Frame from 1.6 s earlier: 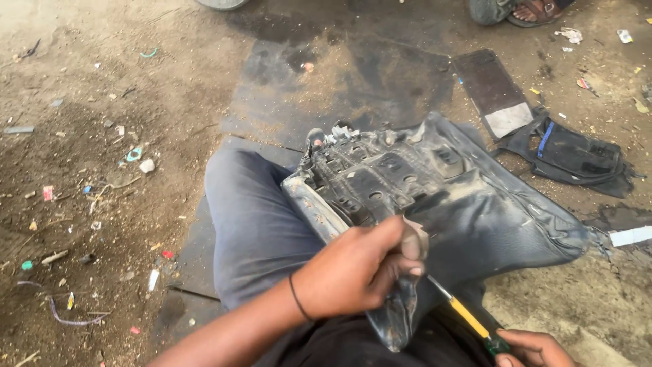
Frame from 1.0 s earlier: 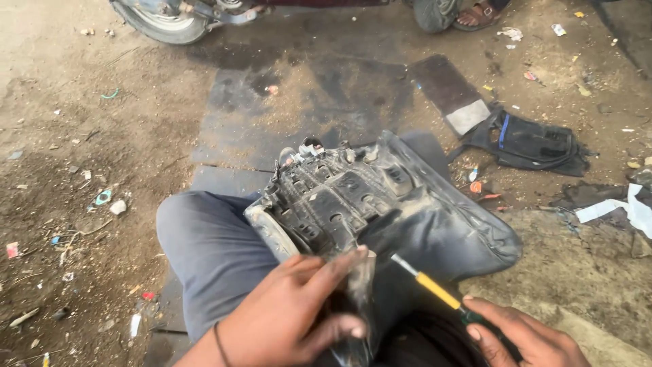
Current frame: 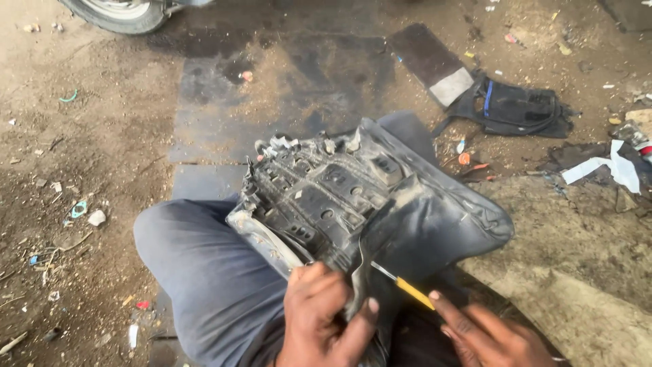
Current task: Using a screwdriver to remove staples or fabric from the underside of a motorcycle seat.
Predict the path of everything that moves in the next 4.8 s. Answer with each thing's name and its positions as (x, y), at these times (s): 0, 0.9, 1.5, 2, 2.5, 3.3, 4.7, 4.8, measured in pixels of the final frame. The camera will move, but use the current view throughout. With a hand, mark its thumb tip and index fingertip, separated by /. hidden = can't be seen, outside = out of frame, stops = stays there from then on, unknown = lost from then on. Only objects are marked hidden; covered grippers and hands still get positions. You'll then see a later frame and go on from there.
black motorcycle seat: (357, 214) (356, 221) (359, 215) (348, 216) (354, 217) (358, 213) (382, 213) (386, 212)
yellow and green screwdriver: (424, 299) (448, 269) (444, 278) (432, 281) (430, 283) (421, 279) (440, 284) (442, 284)
left hand: (371, 305)/(340, 314) (376, 287)/(368, 283) (374, 293)/(379, 283) (360, 273)/(358, 259) (385, 273)/(373, 245) (378, 257)/(369, 258) (408, 259)/(378, 246) (412, 262)/(384, 246)
right hand: (447, 337)/(438, 298) (483, 305)/(456, 266) (476, 315)/(461, 282) (465, 319)/(448, 285) (466, 328)/(446, 291) (443, 307)/(431, 279) (459, 317)/(453, 288) (457, 313)/(454, 288)

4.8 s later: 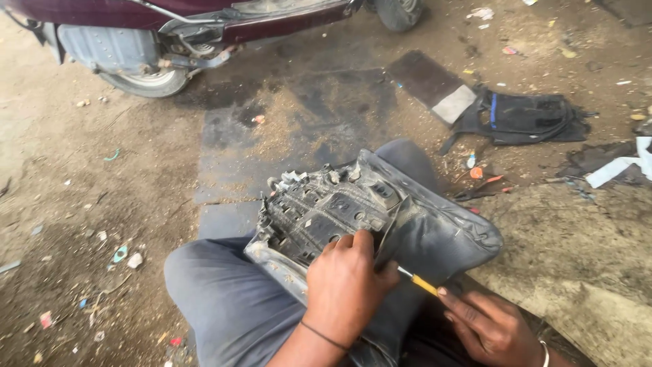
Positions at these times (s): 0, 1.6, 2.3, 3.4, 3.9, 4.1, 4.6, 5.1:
black motorcycle seat: (365, 222) (328, 238) (324, 238) (321, 240) (327, 235) (329, 237) (337, 235) (338, 237)
yellow and green screwdriver: (432, 290) (414, 325) (447, 270) (433, 270) (434, 267) (430, 269) (427, 266) (428, 275)
left hand: (392, 267)/(364, 254) (353, 289)/(320, 303) (343, 291)/(333, 272) (348, 281)/(354, 265) (349, 280)/(358, 271) (349, 278)/(360, 270) (346, 271)/(354, 263) (340, 277)/(351, 267)
right hand: (451, 317)/(442, 292) (440, 340)/(426, 323) (488, 323)/(467, 285) (464, 322)/(453, 286) (455, 310)/(434, 278) (453, 307)/(434, 278) (438, 293)/(429, 272) (433, 300)/(436, 285)

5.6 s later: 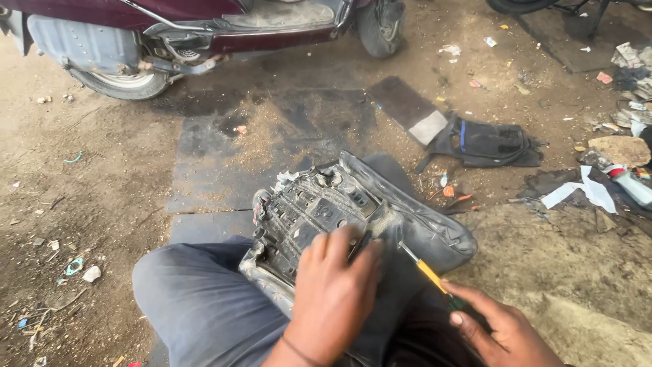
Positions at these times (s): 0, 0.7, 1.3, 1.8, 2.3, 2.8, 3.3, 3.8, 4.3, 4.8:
black motorcycle seat: (351, 240) (356, 220) (327, 241) (340, 235) (342, 229) (345, 233) (360, 230) (371, 227) (373, 228) (391, 221)
yellow and green screwdriver: (436, 280) (430, 285) (463, 297) (476, 302) (475, 291) (466, 282) (505, 302) (500, 304) (526, 279) (510, 277)
left hand: (371, 265)/(374, 238) (407, 273)/(403, 263) (398, 253)/(405, 212) (444, 272)/(438, 208) (440, 261)/(428, 206) (436, 271)/(440, 204) (448, 245)/(432, 228) (443, 279)/(432, 277) (457, 256)/(461, 233) (482, 260)/(493, 213)
right hand: (452, 317)/(443, 281) (432, 300)/(444, 283) (483, 334)/(480, 297) (481, 340)/(485, 296) (488, 328)/(486, 292) (476, 306)/(461, 269) (520, 332)/(511, 298) (524, 337)/(511, 309) (546, 313)/(536, 290) (525, 310)/(515, 288)

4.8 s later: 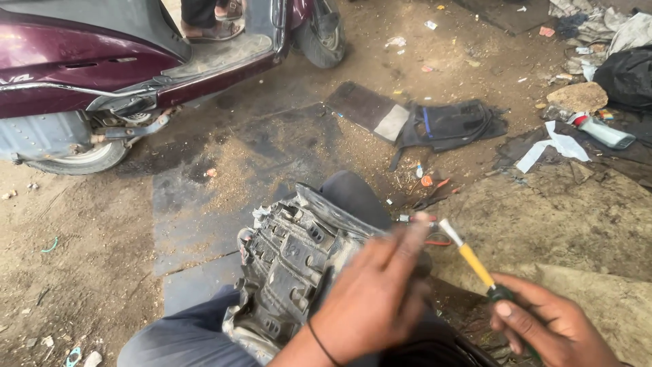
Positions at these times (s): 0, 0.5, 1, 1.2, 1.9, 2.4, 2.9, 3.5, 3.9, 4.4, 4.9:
black motorcycle seat: (321, 270) (325, 285) (306, 284) (300, 270) (308, 270) (307, 271) (242, 273) (260, 307) (259, 310) (224, 274) (224, 259)
yellow and green screwdriver: (484, 275) (474, 290) (423, 266) (423, 261) (455, 302) (424, 261) (434, 217) (397, 239) (396, 234) (393, 250) (401, 255)
left hand: (420, 290)/(421, 237) (362, 275)/(345, 250) (344, 274)/(331, 281) (333, 267)/(326, 279) (353, 283)/(342, 286) (362, 272)/(341, 287) (431, 222)/(415, 224) (393, 277)/(387, 270) (361, 286)/(353, 283) (319, 252)/(298, 231) (301, 245)/(297, 242)
right hand: (504, 309)/(493, 285) (495, 310)/(486, 275) (451, 279)/(419, 261) (446, 264)/(425, 258) (501, 340)/(474, 307) (461, 266)/(434, 255) (453, 226)/(437, 219) (421, 240)/(398, 234) (414, 223)/(401, 231) (418, 231)/(405, 243) (426, 238)/(415, 242)

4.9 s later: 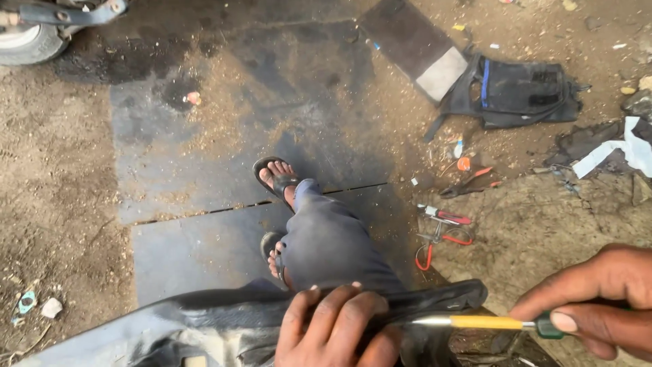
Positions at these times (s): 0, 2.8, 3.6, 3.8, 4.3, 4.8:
black motorcycle seat: (260, 342) (287, 363) outside outside outside outside
yellow and green screwdriver: (504, 323) (437, 334) (484, 342) (497, 354) (446, 359) outside
left hand: (394, 336)/(388, 330) outside/(394, 335) outside/(519, 363) outside (477, 364)/(467, 355) outside
right hand: (560, 320)/(530, 312) outside/(448, 347) outside/(482, 347) outside/(493, 358) outside/(454, 361) outside

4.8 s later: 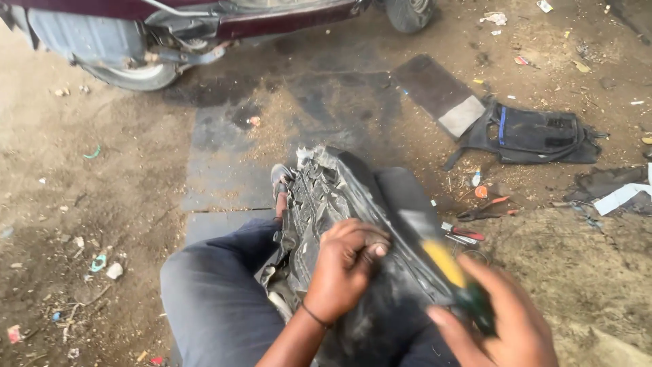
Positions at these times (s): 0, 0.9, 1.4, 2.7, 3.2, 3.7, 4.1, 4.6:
black motorcycle seat: (341, 250) (331, 237) (345, 229) (333, 229) (334, 230) (340, 234) (330, 238) (333, 236)
yellow and green screwdriver: (451, 272) (419, 250) (448, 262) hidden (519, 315) (527, 293) (512, 301) (524, 315)
left hand: (384, 248)/(384, 245) (373, 267)/(376, 269) (373, 254)/(370, 256) (393, 296)/(396, 258) (426, 293)/(409, 266) (415, 306)/(418, 300) (411, 294)/(412, 291) (420, 299)/(426, 288)
right hand: (439, 309)/(471, 264) (415, 291)/(424, 255) (445, 304)/(449, 268) unknown

